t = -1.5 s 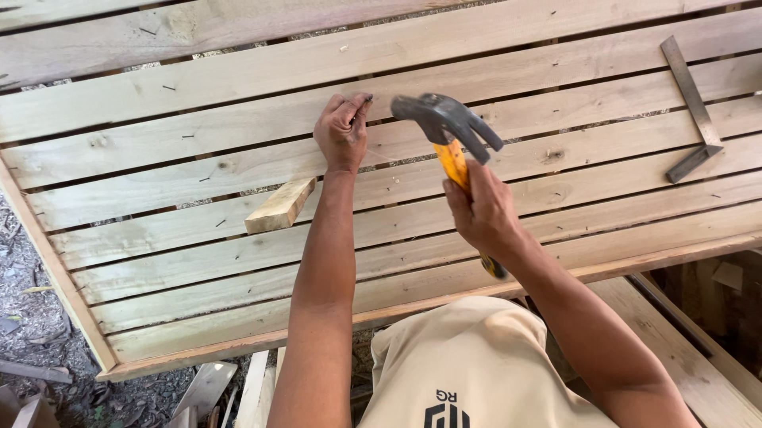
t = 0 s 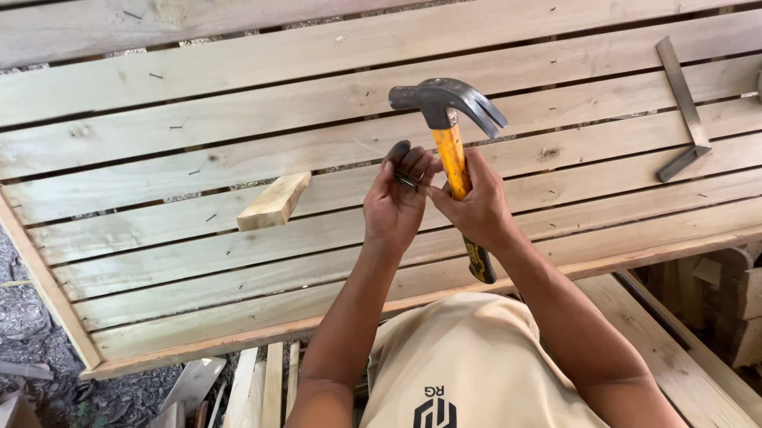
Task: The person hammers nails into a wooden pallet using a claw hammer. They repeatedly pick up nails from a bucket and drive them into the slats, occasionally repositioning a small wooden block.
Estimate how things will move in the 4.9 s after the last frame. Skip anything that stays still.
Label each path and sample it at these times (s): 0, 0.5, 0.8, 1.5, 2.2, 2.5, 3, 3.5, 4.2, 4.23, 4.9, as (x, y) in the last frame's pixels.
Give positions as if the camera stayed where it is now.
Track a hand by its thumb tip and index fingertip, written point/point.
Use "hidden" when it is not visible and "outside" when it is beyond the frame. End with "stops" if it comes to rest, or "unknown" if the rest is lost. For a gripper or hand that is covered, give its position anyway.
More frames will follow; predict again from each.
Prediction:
claw hammer with yellow and black handle: (450, 152) (445, 162) (451, 155) (477, 156) (475, 162) (464, 153) (451, 126) (394, 78) (422, 79) (431, 95) (423, 185)
handful of nails: (407, 180) (420, 186) (418, 181) (348, 132) (333, 61) hidden hidden hidden hidden hidden (391, 207)
small steel nail: hidden hidden (435, 185) (373, 117) (353, 33) (352, 31) (351, 33) (345, 35) (346, 34) (346, 43) (316, 77)
left hand: (387, 165)/(404, 148) (403, 174)/(420, 151) (403, 177)/(416, 158) (365, 120)/(373, 121) (348, 40)/(348, 36) (348, 38)/(348, 34) (350, 41)/(348, 38) (348, 45)/(347, 41) (340, 54)/(341, 45) (336, 63)/(336, 51) (371, 193)/(376, 178)
right hand: (433, 190)/(445, 169) (432, 191)/(445, 175) (437, 185)/(451, 175) (458, 178)/(466, 180) (466, 184)/(477, 186) (456, 176)/(466, 177) (442, 149)/(454, 150) (393, 94)/(407, 86) (414, 104)/(426, 95) (419, 112)/(433, 106) (399, 215)/(416, 196)

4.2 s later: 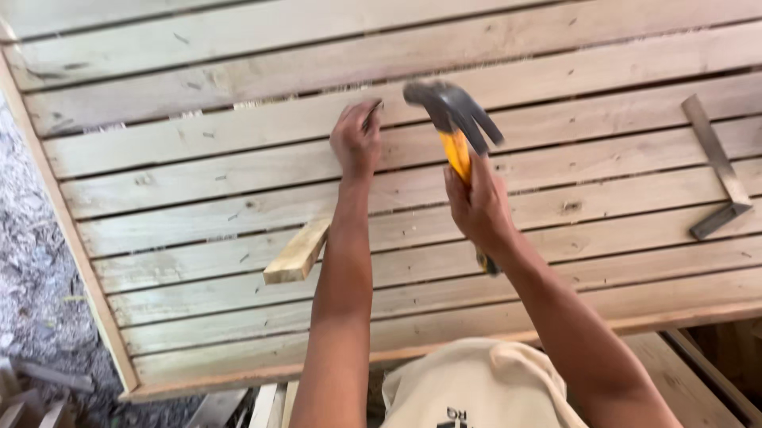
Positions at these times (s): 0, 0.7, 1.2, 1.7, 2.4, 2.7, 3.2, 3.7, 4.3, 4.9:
claw hammer with yellow and black handle: (458, 155) (447, 236) (453, 234) (525, 208) (510, 175) (501, 162) (477, 112) (439, 93) (481, 144) (468, 167)
handful of nails: hidden (415, 254) (403, 261) (453, 239) (374, 82) (381, 79) (377, 81) (374, 105) (371, 139) (428, 189)
small steel nail: (380, 102) (402, 124) stops
small steel nail: hidden hidden (414, 321) (493, 276) (397, 55) (403, 50) (392, 50) (384, 45) (380, 67) (376, 92)
left hand: (368, 115)/(369, 104) (396, 240)/(402, 227) (386, 252)/(395, 238) (479, 234)/(476, 229) (389, 63)/(389, 56) (395, 57)/(396, 53) (391, 59)/(393, 56) (387, 60)/(388, 59) (359, 135)/(364, 113) (406, 178)/(434, 151)
right hand: (446, 170)/(459, 165) (422, 263)/(440, 246) (431, 258)/(442, 252) (494, 230)/(507, 219) (486, 193)/(499, 192) (482, 183)/(492, 183) (468, 135)/(475, 133) (433, 117)/(449, 107) (452, 170)/(475, 162) (452, 190)/(468, 174)

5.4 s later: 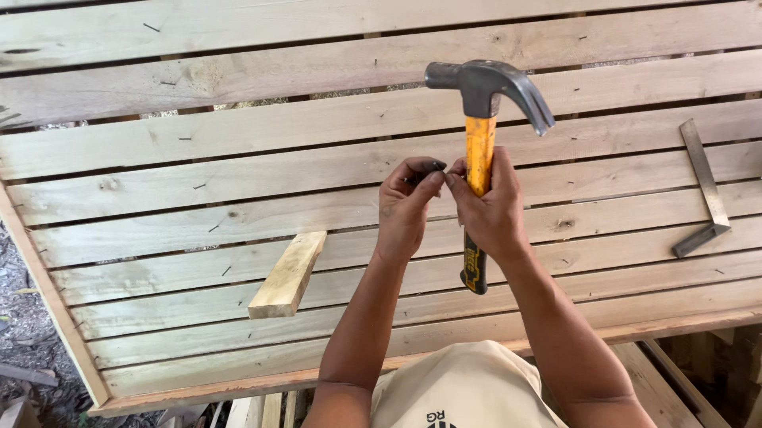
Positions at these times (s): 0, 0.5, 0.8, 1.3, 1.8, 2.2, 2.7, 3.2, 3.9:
claw hammer with yellow and black handle: (479, 152) (492, 142) (493, 140) (477, 122) (404, 35) (408, 23) (438, 60) (444, 160) (470, 143)
handful of nails: (413, 181) (317, 35) (329, 19) (336, 19) (323, 30) (312, 38) (299, 49) (398, 189) (396, 169)
small steel nail: (445, 171) (339, 15) (345, 7) (352, 9) (356, 5) (358, 3) stops
left hand: (437, 173)/(438, 161) (333, 10)/(337, 7) outside outside outside outside/(348, 5) (322, 35)/(315, 17) (353, 169)/(401, 146) (417, 163)/(420, 148)
right hand: (450, 175)/(467, 170) (465, 161)/(477, 162) (469, 157)/(480, 160) (456, 141)/(466, 145) (402, 61)/(417, 57) (398, 37)/(418, 35) (431, 89)/(445, 85) (415, 196)/(437, 174) (439, 168)/(451, 164)

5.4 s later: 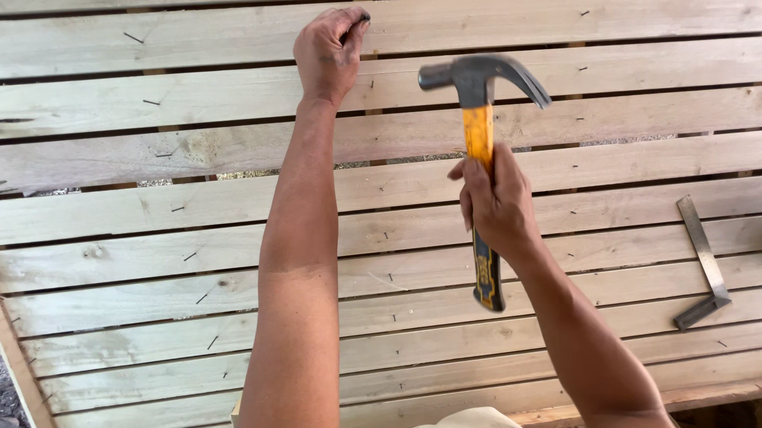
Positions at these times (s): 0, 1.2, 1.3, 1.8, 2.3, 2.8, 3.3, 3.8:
claw hammer with yellow and black handle: (479, 143) (525, 208) (561, 283) (546, 382) outside outside outside outside
handful of nails: (343, 38) (323, 37) (334, 71) (388, 238) (374, 320) (361, 399) outside outside
small steel nail: (367, 18) (353, 25) (353, 25) (353, 25) hidden hidden hidden hidden
left hand: (363, 22)/(364, 16) (337, 14)/(341, 11) (308, 19)/(313, 9) (374, 228)/(396, 219) outside outside outside outside
right hand: (470, 161)/(473, 172) (503, 226)/(515, 226) (533, 292)/(538, 276) (518, 386)/(519, 383) outside outside outside outside

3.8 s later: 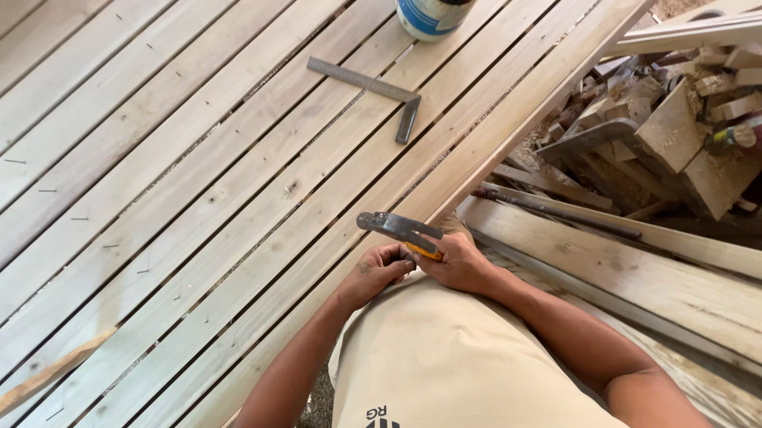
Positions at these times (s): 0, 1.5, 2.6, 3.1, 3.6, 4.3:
claw hammer with yellow and black handle: (421, 245) (540, 16) (559, 146) (523, 138) (499, 137) (487, 140)
handful of nails: (399, 256) hidden (428, 160) (434, 160) hidden hidden
metal try square: (375, 86) (329, 159) (336, 155) stops
left hand: (411, 264)/(413, 264) (373, 184)/(372, 184) (440, 149)/(439, 145) stops
right hand: (416, 260)/(409, 244) (538, 29)/(549, 23) (552, 162)/(562, 167) (526, 153)/(534, 158) (507, 154)/(510, 134) (492, 153)/(502, 142)

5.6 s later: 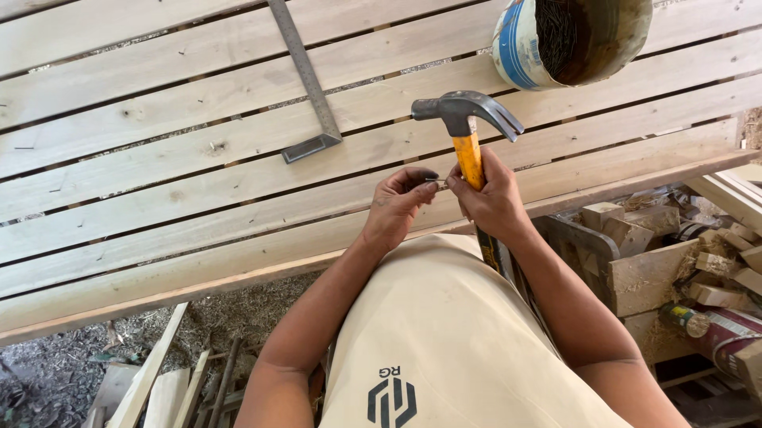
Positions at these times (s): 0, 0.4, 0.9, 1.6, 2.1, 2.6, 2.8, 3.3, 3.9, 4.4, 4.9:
claw hammer with yellow and black handle: (468, 158) (464, 151) (468, 158) (416, 125) (409, 117) (454, 126) (437, 135) (446, 130) (464, 129) (452, 129) (428, 106)
handful of nails: (411, 184) hidden hidden hidden hidden (395, 148) (406, 145) (384, 143) (346, 78) hidden hidden
small steel nail: (436, 181) (404, 137) (379, 91) (372, 94) (374, 95) (382, 96) (385, 96) (393, 97) (393, 97) (393, 97) hidden
small steel nail: hidden hidden hidden hidden hidden hidden hidden (415, 146) (370, 62) (374, 45) (372, 47)
left hand: (432, 185)/(433, 172) (399, 142)/(401, 135) (375, 98)/(374, 94) (375, 99)/(372, 98) (372, 101)/(371, 98) (380, 139)/(387, 120) (390, 137)/(397, 117) (376, 136)/(382, 120) (367, 66)/(368, 61) (372, 47)/(372, 44) (372, 47)/(371, 42)
right hand: (450, 179)/(460, 174) (446, 171)/(456, 167) (450, 181)/(466, 176) (411, 139)/(427, 137) (408, 131)/(423, 126) (430, 152)/(445, 137) (416, 160)/(438, 144) (426, 149)/(441, 144) (444, 147)/(458, 147) (438, 143)/(452, 142) (424, 116)/(433, 102)

